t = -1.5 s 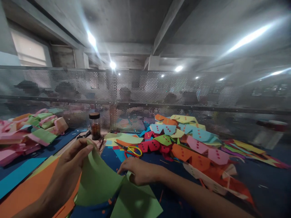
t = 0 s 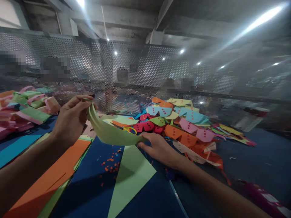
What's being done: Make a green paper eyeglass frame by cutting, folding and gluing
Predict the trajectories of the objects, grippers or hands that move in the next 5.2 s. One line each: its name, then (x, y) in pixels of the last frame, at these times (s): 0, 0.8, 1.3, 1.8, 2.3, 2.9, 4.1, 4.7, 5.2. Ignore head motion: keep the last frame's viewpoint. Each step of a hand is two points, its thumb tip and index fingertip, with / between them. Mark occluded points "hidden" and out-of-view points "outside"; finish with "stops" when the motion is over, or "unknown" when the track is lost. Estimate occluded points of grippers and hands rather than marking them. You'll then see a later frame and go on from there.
green paper triangle: (110, 134) (116, 121) (116, 130) (114, 132) (120, 122) (124, 118) (121, 123) stops
green paper triangle: (130, 175) (130, 175) (130, 175) (130, 175) (130, 175) (130, 175) (131, 169) (124, 154) (122, 163)
left hand: (92, 102)/(92, 100) (100, 109)/(100, 107) (99, 116)/(97, 115) (95, 117)/(94, 116) (116, 103)/(115, 101) (107, 115)/(107, 113) (113, 161)/(120, 155) (99, 158)/(106, 157) (104, 174)/(110, 176)
right hand: (139, 144)/(137, 142) (150, 121)/(146, 116) (140, 173)/(136, 153) (133, 204)/(128, 168) (133, 203)/(129, 171) (133, 203)/(129, 171) (149, 171)/(140, 167) (148, 162)/(143, 150) (133, 182)/(133, 179)

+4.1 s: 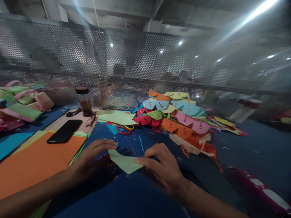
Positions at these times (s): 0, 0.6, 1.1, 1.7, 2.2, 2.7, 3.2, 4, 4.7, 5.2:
green paper triangle: (126, 163) (119, 149) (119, 158) (118, 160) (118, 160) (118, 159) stops
left hand: (109, 155)/(117, 150) (95, 153)/(102, 152) (101, 169)/(107, 170) (105, 173)/(103, 177) (106, 173)/(102, 177) (106, 171)/(102, 176) (107, 171)/(101, 176) (112, 173)/(105, 177) (112, 170)/(106, 176) (109, 171)/(117, 177)
right hand: (145, 164)/(136, 160) (144, 156)/(139, 143) (130, 175)/(130, 172) (129, 179)/(131, 176) (130, 177)/(132, 176) (130, 176)/(133, 176) (132, 174)/(134, 176) stops

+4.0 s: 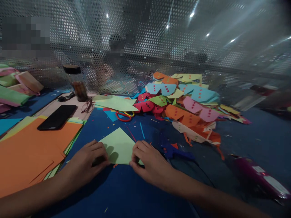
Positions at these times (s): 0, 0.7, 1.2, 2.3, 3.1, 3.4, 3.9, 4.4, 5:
left hand: (111, 161)/(105, 164) (111, 158)/(106, 163) (109, 159)/(117, 165) (107, 163)/(122, 165) stops
right hand: (133, 161)/(135, 163) (132, 161)/(135, 163) (132, 161)/(135, 163) (136, 161)/(138, 163) (141, 160)/(142, 164) (143, 161)/(147, 165) (148, 160)/(152, 165) (149, 160)/(154, 166) (153, 162)/(154, 167)

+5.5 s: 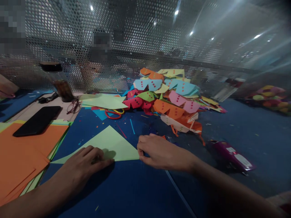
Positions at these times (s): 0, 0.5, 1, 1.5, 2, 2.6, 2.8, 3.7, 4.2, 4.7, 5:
left hand: (95, 161)/(113, 161) (96, 161)/(113, 161) (95, 162)/(113, 161) (96, 161)/(114, 161) (95, 162)/(113, 161) (96, 162)/(113, 161) (96, 162)/(113, 161) (96, 161)/(113, 161) (100, 160)/(102, 162) (98, 158)/(93, 163) (92, 158)/(87, 163)
right hand: (143, 153)/(144, 158) (144, 157)/(144, 159) (144, 154)/(144, 158) (145, 154)/(144, 157) (148, 152)/(143, 157) (141, 159)/(142, 158) (141, 158)/(143, 158) (131, 161)/(136, 156) (126, 159)/(130, 156) stops

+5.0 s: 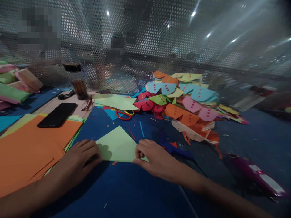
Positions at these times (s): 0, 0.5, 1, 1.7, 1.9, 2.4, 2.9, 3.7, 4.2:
left hand: (102, 156)/(97, 161) (93, 154)/(89, 159) (85, 151)/(79, 157) (78, 150)/(72, 156) (77, 151)/(72, 155) (77, 154)/(71, 157) (76, 154)/(70, 157) (86, 153)/(81, 158) (87, 153)/(81, 157)

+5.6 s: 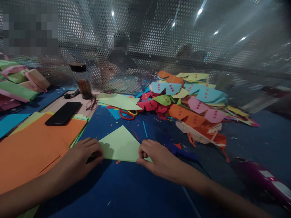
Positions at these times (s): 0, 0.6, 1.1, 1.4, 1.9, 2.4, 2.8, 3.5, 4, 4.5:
left hand: (104, 154)/(100, 159) (110, 154)/(104, 160) (110, 156)/(116, 160) (109, 159)/(119, 160) (106, 160)/(120, 162) (105, 161)/(117, 164) (105, 161)/(119, 163) (105, 160)/(120, 162) stops
right hand: (138, 161)/(142, 160) (138, 161)/(143, 160) (138, 161)/(143, 159) (138, 160)/(142, 160) (135, 162)/(139, 160) (126, 158)/(125, 158) (136, 160)/(134, 158) (147, 162)/(143, 159) (151, 163)/(146, 160) (153, 163)/(147, 161)

